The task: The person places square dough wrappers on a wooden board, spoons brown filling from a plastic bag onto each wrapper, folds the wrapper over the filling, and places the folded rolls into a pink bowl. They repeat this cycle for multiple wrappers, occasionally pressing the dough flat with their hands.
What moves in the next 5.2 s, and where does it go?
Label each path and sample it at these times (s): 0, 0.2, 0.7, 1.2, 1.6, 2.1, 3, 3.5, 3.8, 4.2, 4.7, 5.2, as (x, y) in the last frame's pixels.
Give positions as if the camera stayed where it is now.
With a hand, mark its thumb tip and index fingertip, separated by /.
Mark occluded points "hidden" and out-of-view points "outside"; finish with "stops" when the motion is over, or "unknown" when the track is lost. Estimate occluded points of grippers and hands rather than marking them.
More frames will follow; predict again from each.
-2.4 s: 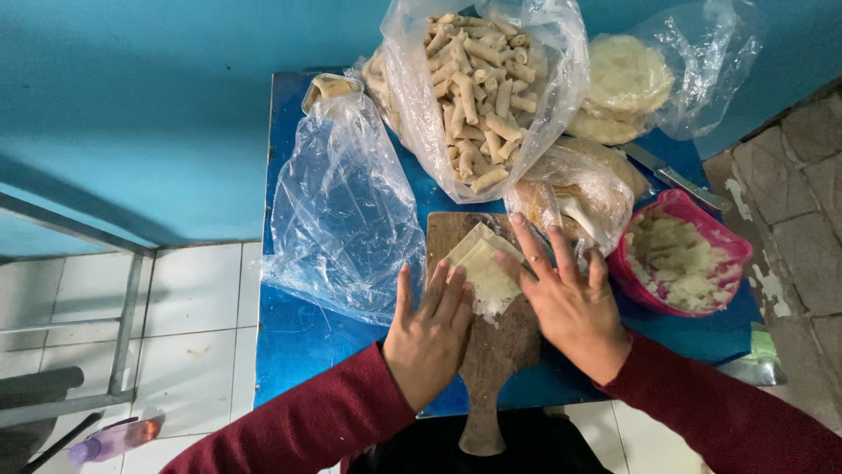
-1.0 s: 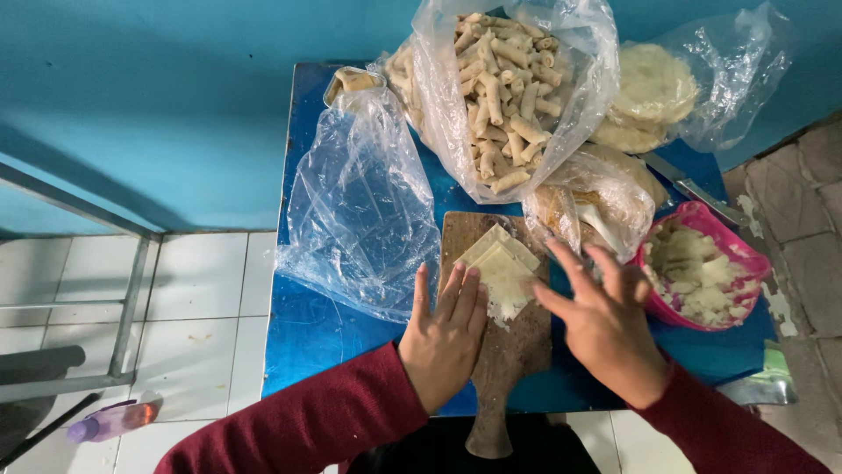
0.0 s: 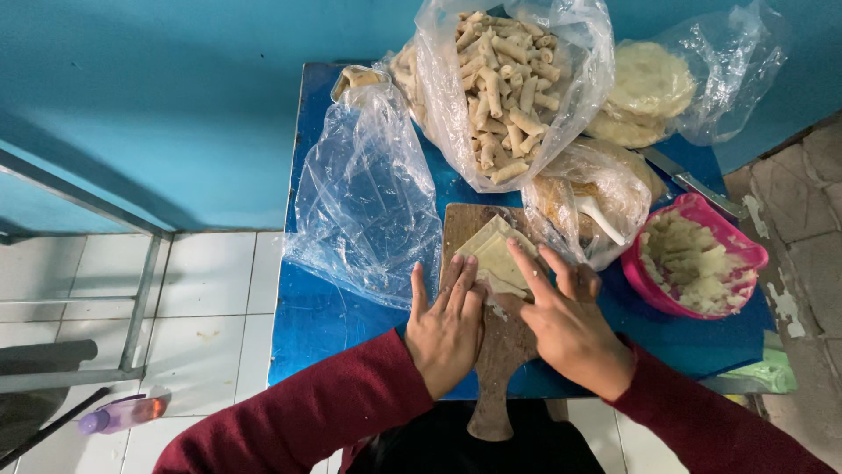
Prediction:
white plastic spoon: (596, 216) (596, 216) (596, 216) (596, 216) (596, 216) (596, 216) (601, 208) (602, 194) (628, 201) (597, 200) (617, 230) (528, 293)
left hand: (476, 319)/(477, 285) (474, 317)/(473, 290) (474, 321)/(474, 292) (475, 323)/(476, 290) (478, 320)/(477, 290) (481, 319)/(478, 289) (482, 306)/(480, 276) (479, 286)/(469, 269) (480, 282)/(473, 271) (486, 288)/(479, 269) (486, 286)/(484, 264) (484, 285)/(487, 255)
right hand: (538, 316)/(497, 297) (559, 309)/(527, 311) (557, 297)/(516, 271) (551, 292)/(498, 267) (568, 282)/(552, 262) (548, 333)/(539, 304) (609, 231)/(608, 206) (628, 183)/(619, 178) (677, 198)/(662, 196) (621, 195)/(610, 191) (675, 233)/(659, 226) (567, 325)/(551, 305)

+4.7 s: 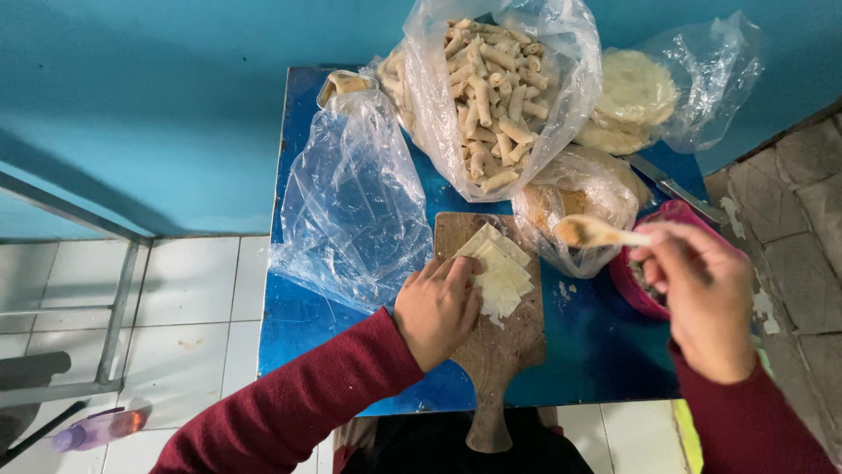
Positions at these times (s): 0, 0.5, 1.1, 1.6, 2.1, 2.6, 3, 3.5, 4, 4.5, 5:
white plastic spoon: (603, 234) (516, 299) (546, 261) (573, 228) stops
left hand: (475, 292)/(473, 270) (473, 291)/(476, 261) (484, 290)/(494, 260) (490, 298)/(500, 271) (485, 313)/(502, 293) (471, 320)/(493, 292) (483, 297)/(489, 279) stops
right hand: (658, 238)/(643, 231) (556, 330)/(540, 312) (578, 262)/(580, 224) (522, 308)/(526, 299) (521, 310)/(529, 282) (511, 303)/(513, 294) (508, 302)/(508, 291) (506, 295)/(509, 283) (507, 294)/(507, 287) (507, 304)/(504, 287) (507, 297)/(507, 283)

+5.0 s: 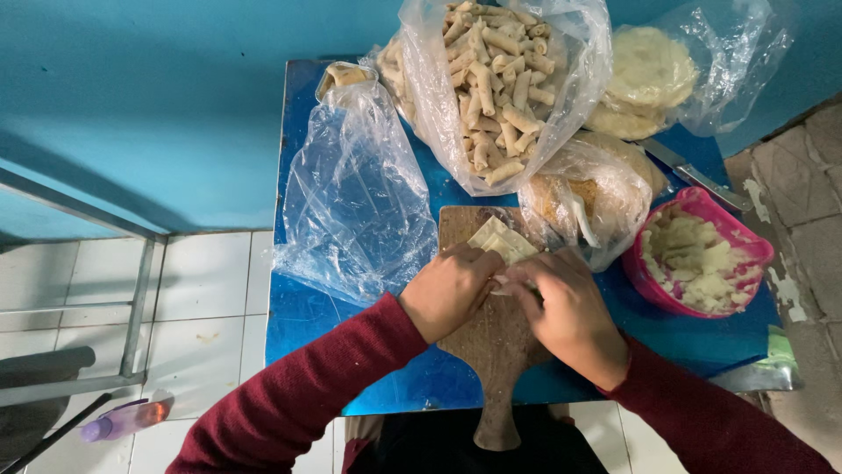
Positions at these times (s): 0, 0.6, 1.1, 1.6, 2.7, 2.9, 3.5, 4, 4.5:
white plastic spoon: (581, 219) (581, 219) (581, 219) (581, 219) (627, 193) (564, 234) (527, 251) (617, 198) (588, 207)
left hand: (490, 285)/(495, 271) (490, 275)/(505, 240) (495, 270)/(495, 239) (502, 205)/(508, 183) (470, 254)/(459, 241) (474, 258)/(459, 238) (472, 256)/(459, 247) (490, 248)/(481, 237) (491, 261)/(497, 248)
right hand: (516, 289)/(515, 275) (536, 290)/(521, 261) (543, 245)/(537, 222) (579, 252)/(599, 214) (667, 187)/(652, 182) (596, 229)/(579, 223) (562, 266)/(551, 252) (634, 204)/(630, 189) (523, 273)/(534, 266)

